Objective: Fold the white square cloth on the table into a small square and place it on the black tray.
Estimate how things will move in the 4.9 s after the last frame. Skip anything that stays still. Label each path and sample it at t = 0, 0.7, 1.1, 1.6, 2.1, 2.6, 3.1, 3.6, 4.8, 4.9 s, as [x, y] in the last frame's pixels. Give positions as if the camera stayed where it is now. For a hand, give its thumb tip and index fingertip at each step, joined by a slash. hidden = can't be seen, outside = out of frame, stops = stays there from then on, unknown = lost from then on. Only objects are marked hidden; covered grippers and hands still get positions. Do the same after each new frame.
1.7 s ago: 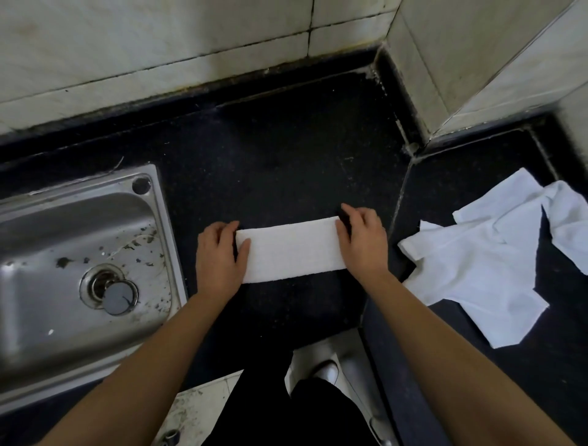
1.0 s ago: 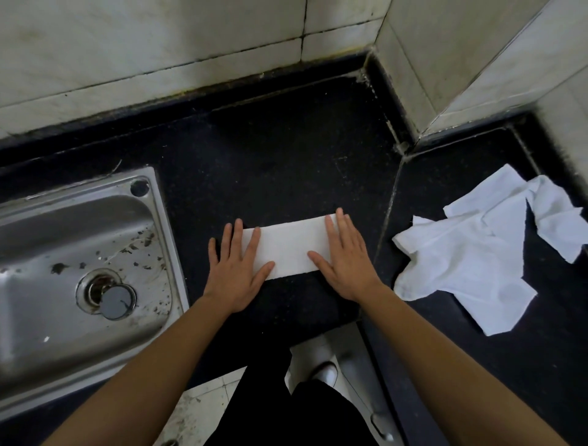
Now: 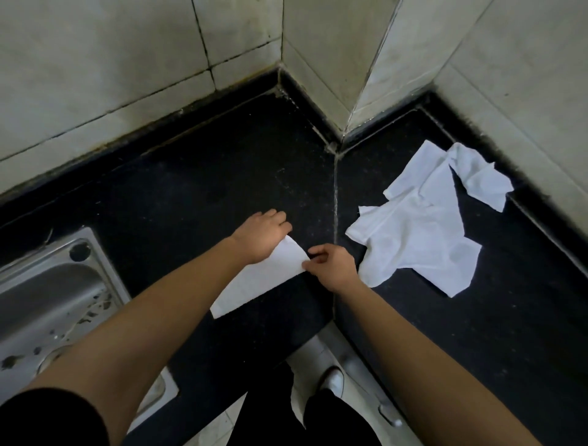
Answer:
white square cloth: [261, 277] [272, 210] [272, 296] [270, 294] [265, 275] [263, 266] [262, 268] [264, 269] [317, 240] [350, 240]
left hand: [271, 234]/[289, 225] [243, 249]/[245, 240] [255, 362]/[259, 351] [263, 354]/[258, 348] [237, 268]/[240, 267] [230, 255]/[225, 251] [251, 293]/[239, 255] [250, 271]/[240, 238] [307, 225]/[304, 217] [339, 231]/[338, 224]
right hand: [304, 264]/[308, 255] [306, 239]/[303, 231] [315, 341]/[310, 337] [308, 331]/[305, 321] [282, 253]/[279, 247] [277, 239]/[279, 233] [280, 281]/[276, 245] [287, 271]/[297, 245] [358, 226]/[355, 224] [391, 234]/[388, 236]

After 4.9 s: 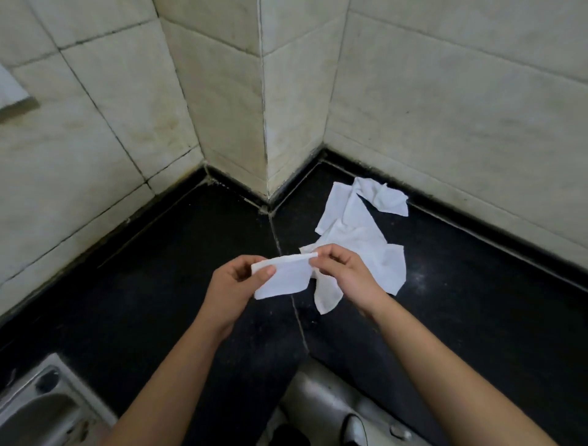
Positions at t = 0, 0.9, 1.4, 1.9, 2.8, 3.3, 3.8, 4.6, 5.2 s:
white square cloth: [284, 275] outside hidden hidden hidden outside outside outside hidden

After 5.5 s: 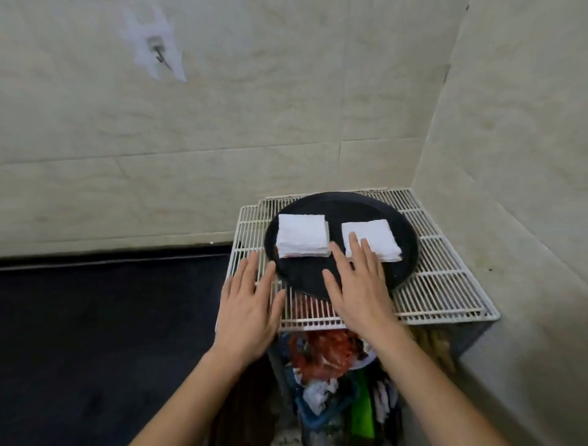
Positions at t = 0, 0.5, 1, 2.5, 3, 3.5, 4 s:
left hand: [280, 293]/[271, 267] outside outside outside outside outside outside
right hand: [327, 269]/[335, 241] [75, 379]/[89, 316] outside outside outside outside outside

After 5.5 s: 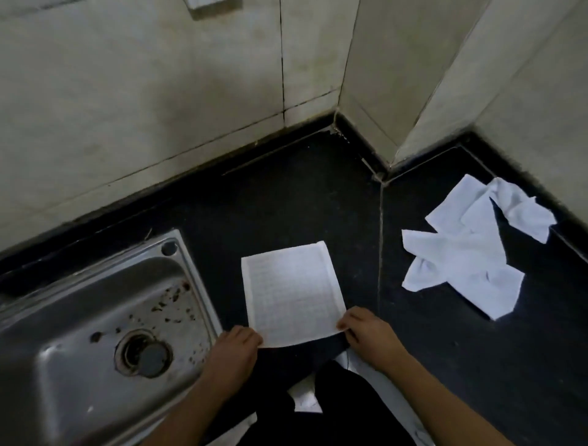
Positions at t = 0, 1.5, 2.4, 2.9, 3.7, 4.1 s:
white square cloth: [292, 295] [286, 268] [284, 270] [303, 272] [312, 223] [307, 254]
left hand: [250, 359]/[254, 354] [239, 260]/[235, 253] [270, 283]/[262, 258] [291, 253]/[312, 229] [314, 195]/[314, 188] [290, 284]/[292, 280]
right hand: [348, 337]/[341, 331] [324, 242]/[327, 233] [300, 270]/[309, 245] [324, 278]/[332, 270] [344, 208]/[343, 205] [334, 294]/[326, 285]

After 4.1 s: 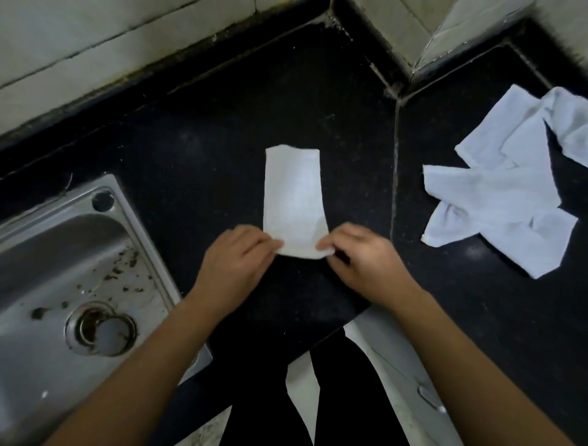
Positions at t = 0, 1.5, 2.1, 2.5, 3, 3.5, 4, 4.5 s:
white square cloth: [294, 202] [294, 209] [293, 209] [291, 211] [294, 209] [297, 219] [297, 246] [285, 263]
left hand: [271, 245]/[274, 239] [268, 194]/[268, 196] [276, 231]/[270, 192] [278, 231]/[272, 191] [279, 227]/[274, 187] [286, 195]/[282, 173] [292, 218]/[289, 183] [269, 248]/[269, 227]
right hand: [333, 255]/[322, 243] [323, 187]/[323, 192] [305, 225]/[309, 185] [304, 228]/[307, 188] [305, 225]/[311, 180] [323, 232]/[339, 221] [329, 237]/[345, 220] [316, 251]/[327, 236]

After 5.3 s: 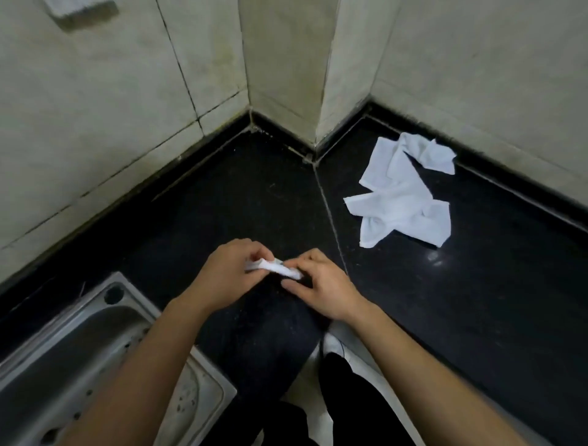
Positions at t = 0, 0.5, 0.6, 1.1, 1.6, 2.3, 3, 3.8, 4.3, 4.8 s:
white square cloth: [276, 269] [399, 292] [482, 326] hidden hidden hidden hidden hidden hidden hidden
left hand: [266, 272]/[272, 261] [374, 264]/[381, 258] [442, 285]/[454, 280] outside unknown
right hand: [285, 284]/[282, 265] [413, 296]/[410, 295] [484, 322]/[485, 320] outside unknown

